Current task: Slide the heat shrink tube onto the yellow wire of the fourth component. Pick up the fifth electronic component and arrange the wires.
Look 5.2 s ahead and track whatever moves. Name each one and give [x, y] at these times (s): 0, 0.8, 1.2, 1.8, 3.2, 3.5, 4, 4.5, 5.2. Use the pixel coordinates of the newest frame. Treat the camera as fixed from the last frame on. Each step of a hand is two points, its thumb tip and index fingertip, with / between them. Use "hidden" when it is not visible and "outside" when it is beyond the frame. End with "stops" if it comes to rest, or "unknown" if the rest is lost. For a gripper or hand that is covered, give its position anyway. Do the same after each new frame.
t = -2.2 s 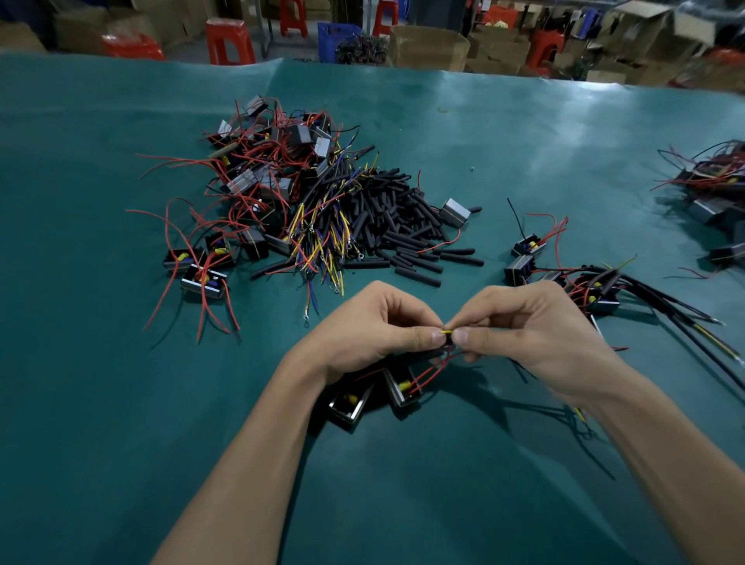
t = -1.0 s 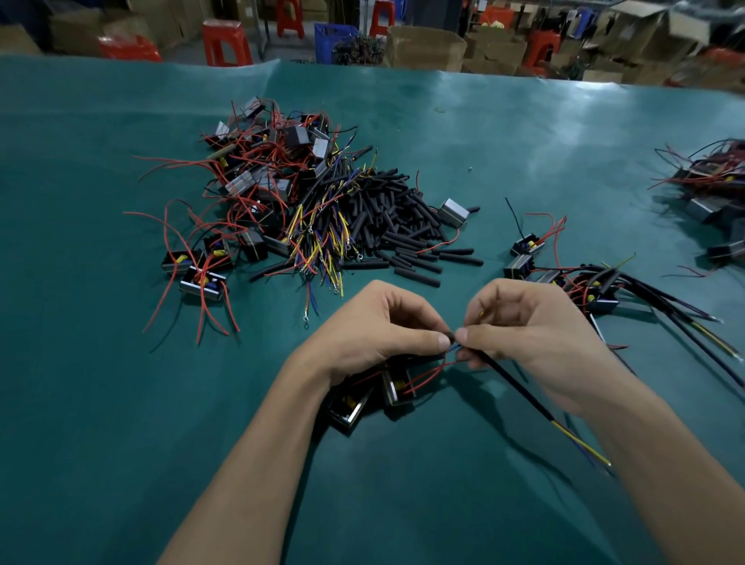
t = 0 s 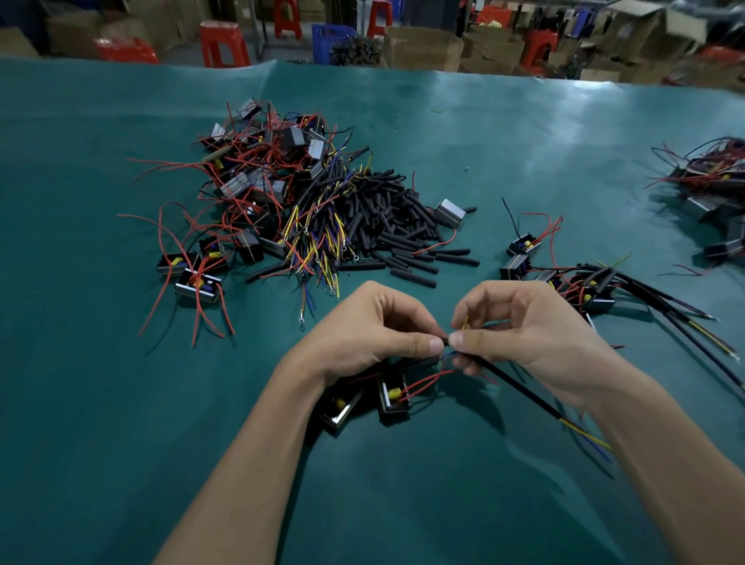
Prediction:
wired module pair with long black sleeved cable: [393, 391] [399, 391] [402, 392] [399, 390] [410, 377] [420, 370] [616, 239] [591, 269] [591, 269]
left hand: [437, 349]/[438, 344] [422, 369]/[430, 330] [434, 363]/[436, 327] [438, 360]/[432, 320] [424, 360]/[425, 343] [432, 354]/[435, 345] [413, 298]/[419, 283] [288, 239]/[278, 209] [288, 257]/[288, 240]
right hand: [448, 346]/[459, 330] [443, 355]/[454, 334] [453, 363]/[461, 339] [428, 360]/[454, 336] [440, 337]/[446, 335] [462, 341]/[474, 342] [703, 224]/[703, 214] [518, 216]/[508, 210] [253, 188]/[275, 204]

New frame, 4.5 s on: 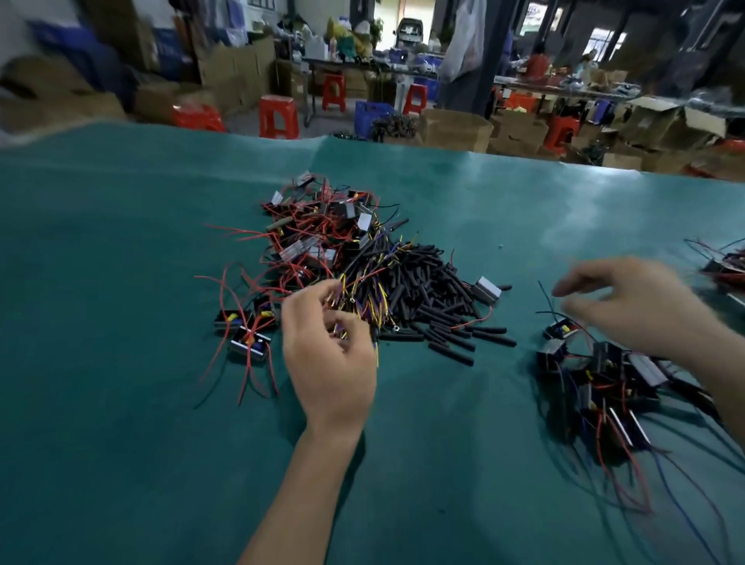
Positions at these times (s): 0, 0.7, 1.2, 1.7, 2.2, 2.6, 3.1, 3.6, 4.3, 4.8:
module pair with red and black wires: hidden hidden [313, 264] [340, 210] [403, 270] [357, 332] [340, 322] [358, 299] [343, 244] [342, 186]
black heat shrink tube: hidden hidden hidden [443, 356] [443, 356] [443, 356] [443, 356] outside hidden hidden
left hand: [343, 313]/[338, 285] [337, 326]/[339, 310] [335, 321]/[328, 298] [312, 306]/[304, 289] [331, 311]/[319, 288] [330, 299]/[341, 296] [349, 309]/[343, 293] outside/[469, 553] [437, 339]/[433, 336] [426, 338]/[425, 342]
right hand: [561, 307]/[552, 301] [310, 257]/[329, 274] [319, 205]/[325, 212] [331, 174]/[324, 180] [342, 238]/[352, 246] [339, 306]/[324, 321] [330, 238]/[323, 244] [353, 234]/[345, 239] [332, 157]/[327, 160] [354, 99]/[342, 105]

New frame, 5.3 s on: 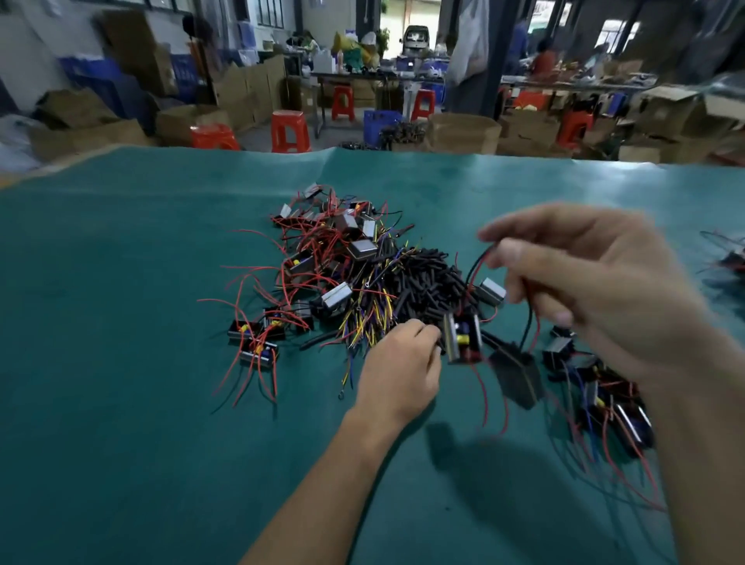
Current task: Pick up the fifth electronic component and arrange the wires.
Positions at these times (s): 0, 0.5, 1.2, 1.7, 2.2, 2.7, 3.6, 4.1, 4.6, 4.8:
module pair with red and black wires: [489, 353] [482, 395] [427, 434] [421, 426] [421, 417] [434, 418] [431, 414] [434, 412] [438, 406] [439, 405]
left hand: [432, 350]/[431, 352] [437, 341]/[465, 352] [461, 379]/[454, 345] [442, 356]/[440, 351] [447, 353]/[452, 352] [456, 358]/[455, 358] [443, 355]/[445, 338] [434, 355]/[440, 344] [429, 352]/[444, 344] [434, 359]/[448, 349]
right hand: [515, 261]/[487, 245] [518, 320]/[513, 293] [454, 359]/[448, 341] [443, 351]/[452, 353] [443, 371]/[461, 371] [464, 368]/[464, 364] [463, 358]/[462, 350] [452, 367]/[453, 359] [460, 339]/[463, 337] [465, 344]/[463, 335]

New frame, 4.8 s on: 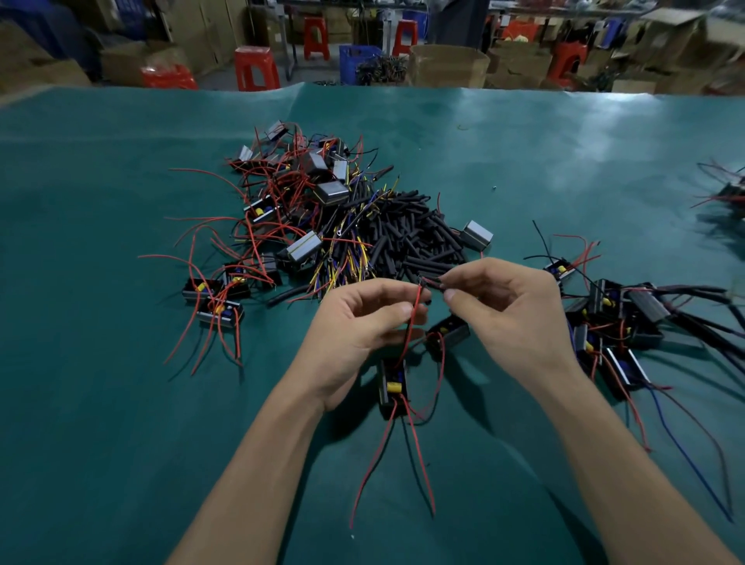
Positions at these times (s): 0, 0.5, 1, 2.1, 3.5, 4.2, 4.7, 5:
module pair with red and black wires: [417, 359] [415, 355] [437, 343] [430, 359] [433, 375] [435, 365] stops
left hand: [410, 310]/[425, 298] [403, 308]/[417, 308] [433, 348]/[437, 334] [414, 331]/[415, 331] [434, 309]/[449, 300] [443, 319]/[462, 308] [445, 316]/[463, 319] [434, 310]/[439, 338]
right hand: [445, 292]/[442, 282] [439, 288]/[441, 278] [466, 275]/[465, 266] [439, 335]/[432, 327] [438, 352]/[433, 348] [447, 283]/[450, 281] [519, 259]/[507, 258] [472, 292]/[494, 289]

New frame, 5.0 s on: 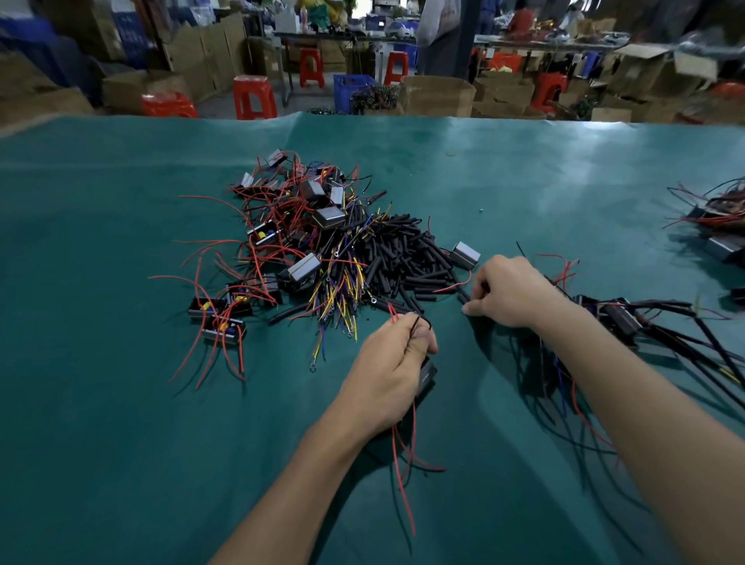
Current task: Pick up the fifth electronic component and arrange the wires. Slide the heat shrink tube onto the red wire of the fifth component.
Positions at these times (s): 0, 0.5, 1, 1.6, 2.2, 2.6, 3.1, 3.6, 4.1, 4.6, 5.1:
module pair with red and black wires: [424, 375] [424, 380] [413, 454] [421, 452] [416, 445] [416, 440] [423, 405] [427, 388] [425, 388] [434, 391] [440, 387]
black heat shrink tube: [464, 298] [458, 278] [450, 300] [466, 296] [471, 299] [467, 302] [469, 301] [460, 302] [461, 305] [450, 316] [471, 313]
black heat shrink tube: hidden hidden hidden hidden [508, 318] [506, 317] [504, 315] [496, 322] [488, 328] [481, 334] [496, 329]
left hand: [425, 326]/[430, 353] [432, 318]/[416, 358] [452, 332]/[427, 373] [453, 341]/[435, 351] [443, 337]/[430, 358] [445, 338]/[430, 362] [444, 340]/[438, 354] [434, 333]/[437, 345] [429, 327]/[437, 340] [432, 342]/[440, 309] [434, 362]/[427, 297]
right hand: [461, 309]/[481, 307] [457, 270]/[463, 282] [440, 323]/[434, 298] [450, 309]/[455, 298] [462, 308]/[458, 300] [459, 305]/[460, 304] [460, 310]/[460, 306] [445, 310]/[453, 315] [439, 314]/[449, 315] [428, 329]/[433, 323] [443, 321]/[453, 330]

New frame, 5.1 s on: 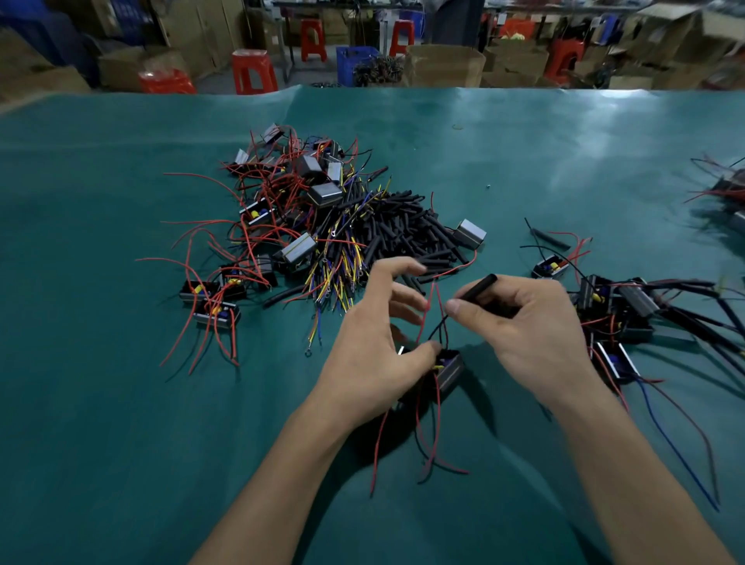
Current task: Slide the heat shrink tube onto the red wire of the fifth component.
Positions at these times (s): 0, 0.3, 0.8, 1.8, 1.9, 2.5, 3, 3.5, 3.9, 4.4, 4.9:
module pair with red and black wires: [440, 370] [447, 361] [448, 362] [452, 374] [453, 376] [451, 376] [448, 358] [451, 359] [443, 357] stops
black heat shrink tube: [473, 292] [495, 285] [475, 302] [464, 319] [463, 317] [450, 311] [446, 309] [445, 314] [433, 303] stops
black heat shrink tube: [501, 310] [523, 304] [504, 315] [483, 337] [482, 338] hidden hidden hidden [495, 280] [500, 276] [498, 291]
left hand: [435, 345]/[427, 276] [431, 341]/[433, 336] [428, 343]/[430, 321] [458, 329]/[458, 325] [458, 330]/[459, 326] [450, 323]/[444, 332] [444, 319]/[435, 327] [441, 326]/[455, 293] [430, 318]/[449, 327] [433, 307]/[442, 326] [434, 306]/[442, 324]
right hand: [445, 302]/[455, 311] [465, 297]/[472, 298] [451, 314]/[460, 312] [457, 342]/[476, 366] [460, 343]/[471, 369] [444, 333]/[453, 361] [460, 302]/[454, 291] [459, 285]/[458, 287] [465, 306]/[462, 270] [495, 268]/[498, 271] [491, 278]/[502, 290]

